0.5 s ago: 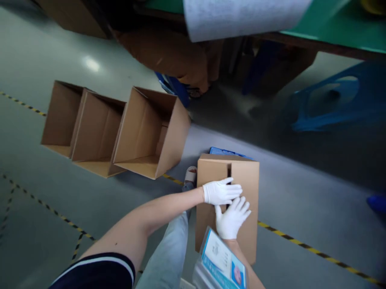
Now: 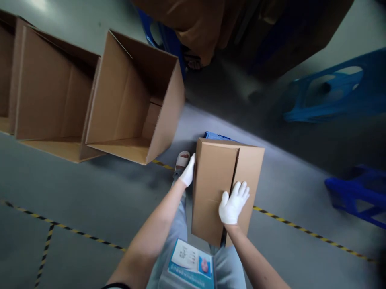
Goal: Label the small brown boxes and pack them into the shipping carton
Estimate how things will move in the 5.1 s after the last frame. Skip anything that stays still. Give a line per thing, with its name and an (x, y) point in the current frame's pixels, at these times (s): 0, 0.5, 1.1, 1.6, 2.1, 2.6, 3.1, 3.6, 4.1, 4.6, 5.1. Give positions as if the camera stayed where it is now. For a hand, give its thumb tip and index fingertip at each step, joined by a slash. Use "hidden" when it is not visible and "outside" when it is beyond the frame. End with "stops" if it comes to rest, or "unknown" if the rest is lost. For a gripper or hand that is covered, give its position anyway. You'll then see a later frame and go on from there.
brown shipping carton: (226, 193) (229, 199) (238, 199) (234, 201) (242, 194) (243, 198) (243, 203) (244, 203) (244, 201) (247, 201) (229, 170)
right hand: (227, 194)/(239, 183) (228, 192)/(235, 182) (292, 155)/(274, 148) (248, 202)/(251, 199) (243, 210)/(249, 206) (246, 206)/(251, 203) (244, 212)/(250, 207) (204, 216)/(202, 202) unknown

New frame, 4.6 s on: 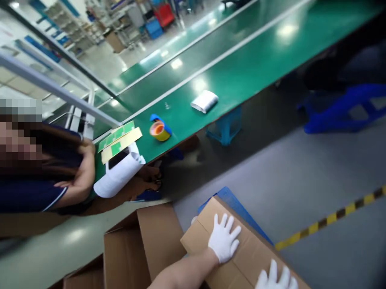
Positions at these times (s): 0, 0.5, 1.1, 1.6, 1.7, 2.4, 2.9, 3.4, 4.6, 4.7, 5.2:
brown shipping carton: (241, 253) (210, 239) (223, 241) (242, 254) (243, 255) (241, 253) (238, 252) (238, 249) (248, 255) (249, 256) (240, 253)
blue tape dispenser with yellow tape roll: (160, 128) (160, 128) (252, 245) (242, 273) (243, 276) (269, 282) (269, 225) (263, 222) outside outside outside
left hand: (237, 243)/(239, 227) (229, 238)/(233, 226) (232, 234)/(236, 223) (237, 242)/(238, 223) (236, 239)/(238, 223) stops
right hand: (260, 272)/(275, 260) (157, 121)/(166, 122) (242, 245)/(243, 246) (244, 286)/(245, 279) (244, 287)/(244, 279) outside/(265, 276) (259, 210)/(267, 215) (253, 208)/(260, 213) outside outside outside

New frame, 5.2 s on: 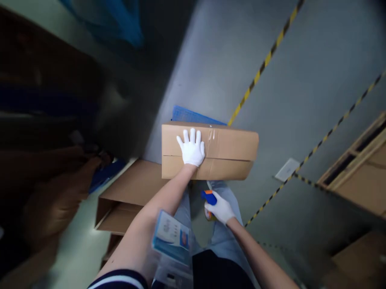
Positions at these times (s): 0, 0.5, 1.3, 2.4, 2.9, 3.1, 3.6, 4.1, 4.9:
brown shipping carton: (209, 152) (197, 163) (168, 178) (174, 173) (169, 170) (171, 165) (185, 158) (184, 163) (199, 156)
blue tape dispenser with yellow tape roll: (209, 202) (197, 152) (182, 164) (177, 163) (176, 162) (175, 161) (175, 161) (175, 163) (279, 167)
left hand: (203, 143)/(199, 131) (204, 143)/(203, 139) (142, 172)/(162, 166) (146, 161)/(148, 160) (146, 158)/(147, 157) (150, 154)/(151, 154) (163, 152)/(163, 151) (156, 151)/(161, 149) (212, 143)/(188, 136)
right hand: (209, 203)/(210, 194) (200, 165)/(194, 140) (186, 171)/(181, 166) (183, 171)/(172, 160) (182, 170)/(172, 158) (181, 168)/(171, 157) (180, 168)/(171, 157) (180, 168)/(170, 158) (284, 172)/(275, 165)

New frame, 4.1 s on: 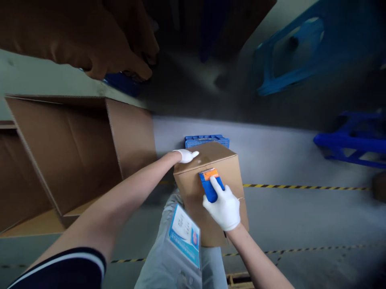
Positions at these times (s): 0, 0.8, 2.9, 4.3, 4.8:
brown shipping carton: (211, 191) (215, 182) (217, 199) (227, 203) (232, 210)
blue tape dispenser with yellow tape roll: (212, 185) (239, 269) outside (265, 245) (190, 282)
left hand: (206, 153)/(204, 153) (246, 209)/(241, 182) (225, 235)/(218, 233) (228, 232)/(219, 234) (229, 234)/(218, 233)
right hand: (209, 194)/(214, 176) (237, 277)/(239, 265) outside (268, 237)/(263, 239) outside/(192, 276)

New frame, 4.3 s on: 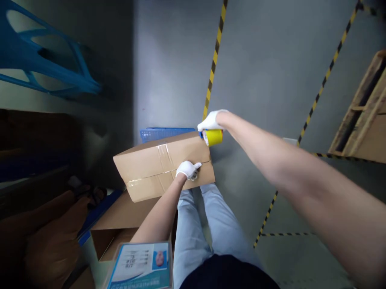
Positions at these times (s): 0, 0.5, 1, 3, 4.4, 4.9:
brown shipping carton: (166, 167) (169, 165) (171, 164) (174, 168) stops
blue tape dispenser with yellow tape roll: (212, 135) (225, 210) (216, 187) hidden (139, 217) outside
left hand: (202, 164)/(198, 174) (204, 164)/(199, 174) (203, 164)/(199, 174) (137, 200)/(140, 195) (111, 205)/(123, 202) unknown
right hand: (200, 133)/(208, 135) (222, 220)/(227, 205) (212, 187)/(222, 182) unknown

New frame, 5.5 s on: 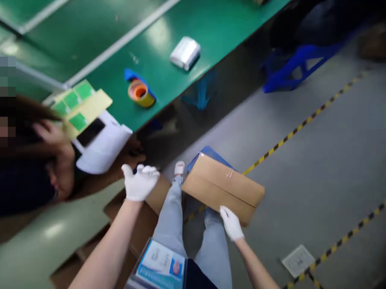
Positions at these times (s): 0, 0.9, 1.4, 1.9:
left hand: (134, 168)/(153, 171) (203, 191)/(196, 182) (197, 197)/(190, 189) (203, 181)/(194, 174)
right hand: (224, 209)/(220, 208) (199, 175)/(199, 160) (198, 190)/(193, 178) (200, 178)/(194, 172)

